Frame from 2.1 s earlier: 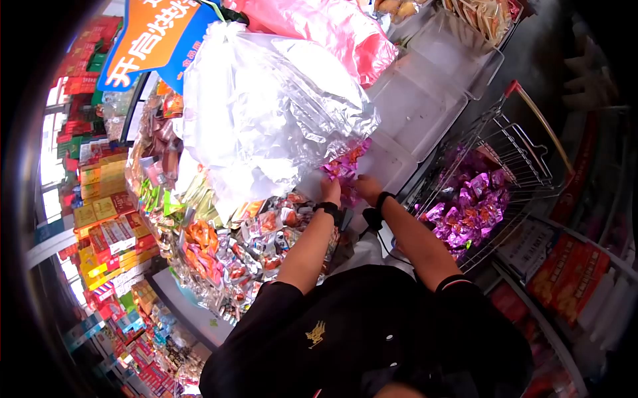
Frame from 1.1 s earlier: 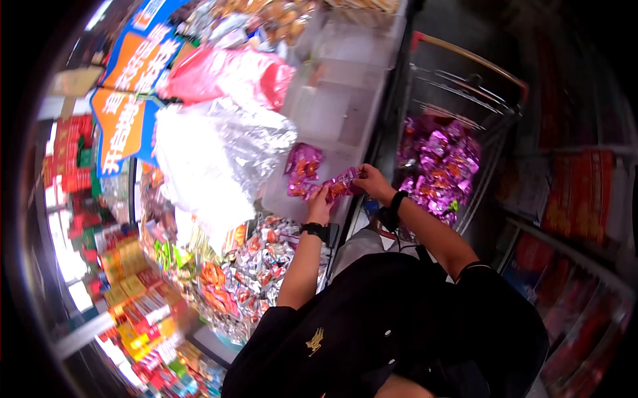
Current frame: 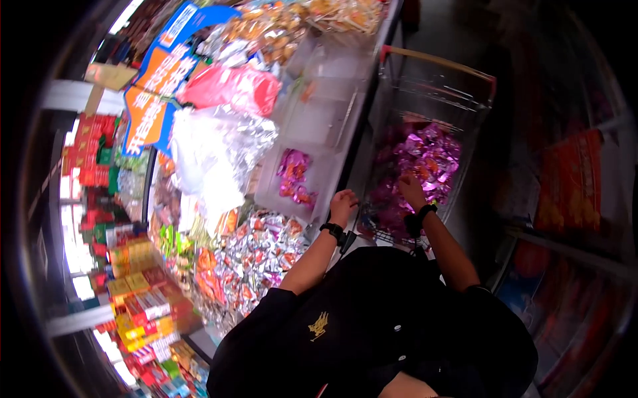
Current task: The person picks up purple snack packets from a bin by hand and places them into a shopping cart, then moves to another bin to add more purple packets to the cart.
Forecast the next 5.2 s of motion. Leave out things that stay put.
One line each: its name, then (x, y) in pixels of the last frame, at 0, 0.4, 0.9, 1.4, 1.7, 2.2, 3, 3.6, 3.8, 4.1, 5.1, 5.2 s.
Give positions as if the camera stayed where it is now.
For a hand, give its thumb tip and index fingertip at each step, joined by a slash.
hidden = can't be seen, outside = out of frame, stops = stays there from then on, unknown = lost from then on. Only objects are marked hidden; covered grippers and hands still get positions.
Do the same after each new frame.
purple snack packets: (305, 198) (305, 198) (307, 198) (309, 195) (301, 191) (341, 186) hidden hidden hidden hidden hidden hidden
purple snack packets: hidden hidden hidden hidden hidden hidden hidden hidden (287, 181) (292, 176) (316, 167) (328, 170)
left hand: (349, 197)/(352, 192) (296, 194)/(297, 193) (302, 194)/(309, 196) (306, 191)/(311, 201) (299, 184)/(307, 191) (331, 183)/(336, 184) (374, 193)/(376, 191) (309, 197)/(311, 194) (290, 188)/(291, 186) (292, 182)/(295, 182) (308, 181)/(309, 182) (320, 180)/(319, 180)
right hand: (399, 181)/(399, 178) (334, 180)/(334, 176) (303, 190)/(307, 185) (304, 198)/(307, 195) (299, 193)/(307, 190) (353, 174)/(354, 172) (427, 195)/(425, 197) (327, 181)/(327, 181) (306, 178)/(307, 177) (296, 171)/(293, 166) (324, 166)/(324, 153) (339, 168)/(340, 154)

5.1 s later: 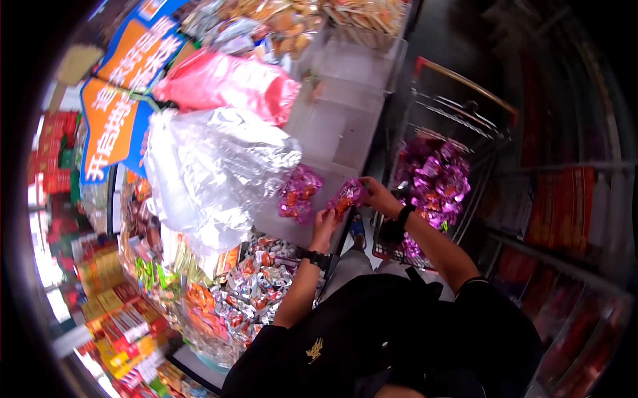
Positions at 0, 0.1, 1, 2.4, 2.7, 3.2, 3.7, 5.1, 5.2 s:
purple snack packets: (346, 197) (363, 202) hidden hidden hidden hidden hidden hidden hidden
purple snack packets: hidden hidden hidden (297, 204) (303, 206) (301, 195) (387, 211) hidden hidden
left hand: (333, 211)/(331, 210) (348, 210)/(343, 208) (428, 220)/(428, 210) (286, 207)/(290, 206) (284, 206)/(288, 207) (296, 207)/(303, 208) (375, 217)/(374, 213) (337, 225)/(336, 219) (325, 221)/(326, 217)
right hand: (360, 198)/(357, 181) (382, 204)/(380, 186) (466, 220)/(467, 212) (306, 189)/(305, 186) (304, 192)/(302, 189) (309, 193)/(309, 192) (409, 213)/(406, 206) (398, 205)/(395, 200) (379, 201)/(377, 196)

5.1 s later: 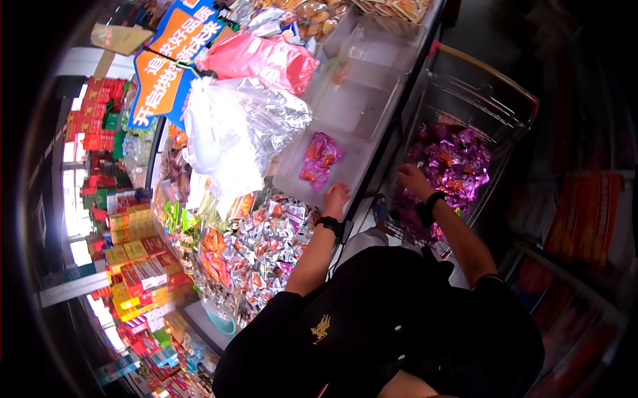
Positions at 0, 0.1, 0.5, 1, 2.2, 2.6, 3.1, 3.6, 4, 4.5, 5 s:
purple snack packets: (327, 156) (327, 156) (327, 156) (326, 158) (429, 199) (448, 203) hidden hidden hidden hidden hidden
purple snack packet: hidden hidden hidden hidden (313, 176) (313, 176) (313, 176) (313, 176) (319, 179) (322, 176) (338, 169)
left hand: (343, 189)/(344, 184) (334, 185)/(336, 182) (323, 172)/(325, 170) (321, 168)/(321, 168) (413, 207)/(418, 202) (432, 198)/(436, 189) (352, 190)/(355, 185) (310, 174)/(309, 172) (308, 173)/(309, 172) (316, 174)/(317, 174) (326, 172)/(328, 172)
right hand: (399, 174)/(398, 170) (381, 168)/(381, 164) (339, 154)/(341, 151) (334, 149)/(334, 145) (446, 200)/(447, 197) (476, 202)/(480, 196) (414, 187)/(413, 183) (338, 178)/(338, 174) (325, 180)/(328, 179) (323, 176)/(326, 177) (345, 171)/(346, 167)

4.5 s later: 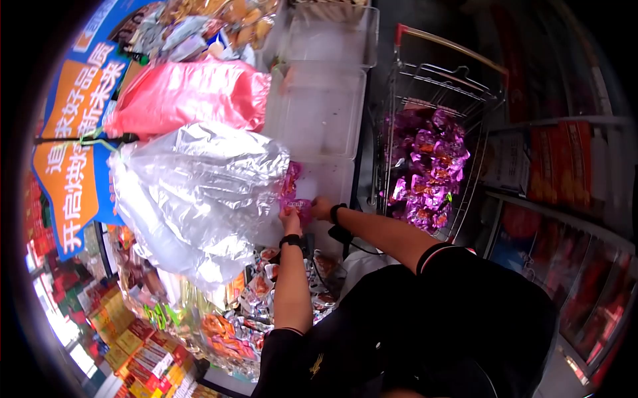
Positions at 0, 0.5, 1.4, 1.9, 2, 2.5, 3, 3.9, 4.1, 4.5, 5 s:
purple snack packet: (301, 209) (331, 204) hidden hidden hidden hidden hidden hidden hidden hidden hidden
purple snack packet: (292, 179) (292, 179) (292, 179) (292, 179) (292, 179) (295, 186) (298, 193) (437, 210) (450, 194) hidden hidden
left hand: (292, 207)/(292, 208) (316, 211)/(316, 209) (392, 190)/(391, 185) (297, 204)/(297, 201) (288, 205)/(290, 203) (282, 202)/(277, 200) (295, 207)/(290, 203) (429, 210)/(426, 205) (439, 198)/(438, 188) (404, 207)/(401, 195) (314, 215)/(314, 210)
right hand: (306, 211)/(310, 211) (346, 207)/(343, 201) (451, 174)/(451, 161) (337, 179)/(333, 174) (320, 180)/(316, 176) (299, 180)/(294, 172) (302, 180)/(301, 178) (460, 203)/(455, 196) (473, 194)/(470, 185) (460, 187)/(458, 182) (383, 183)/(379, 181)

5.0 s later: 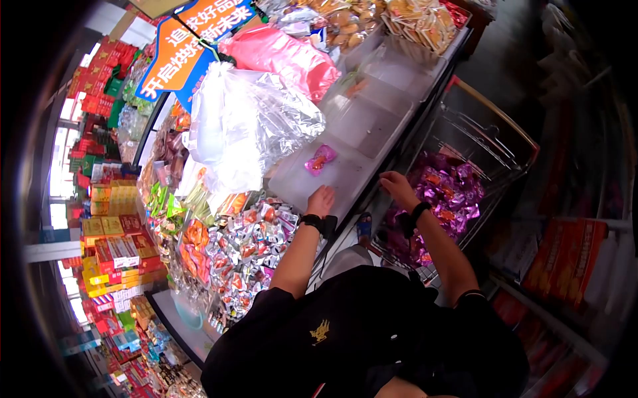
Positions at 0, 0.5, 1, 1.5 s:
purple snack packet: (320, 159) (320, 159) (331, 170) (346, 185)
left hand: (323, 187)/(326, 186) (311, 172)/(313, 175) (322, 177)/(322, 169) (331, 194)/(335, 194)
right hand: (383, 180)/(381, 179) (330, 158)/(333, 157) (326, 152)/(327, 152) (360, 183)/(358, 181)

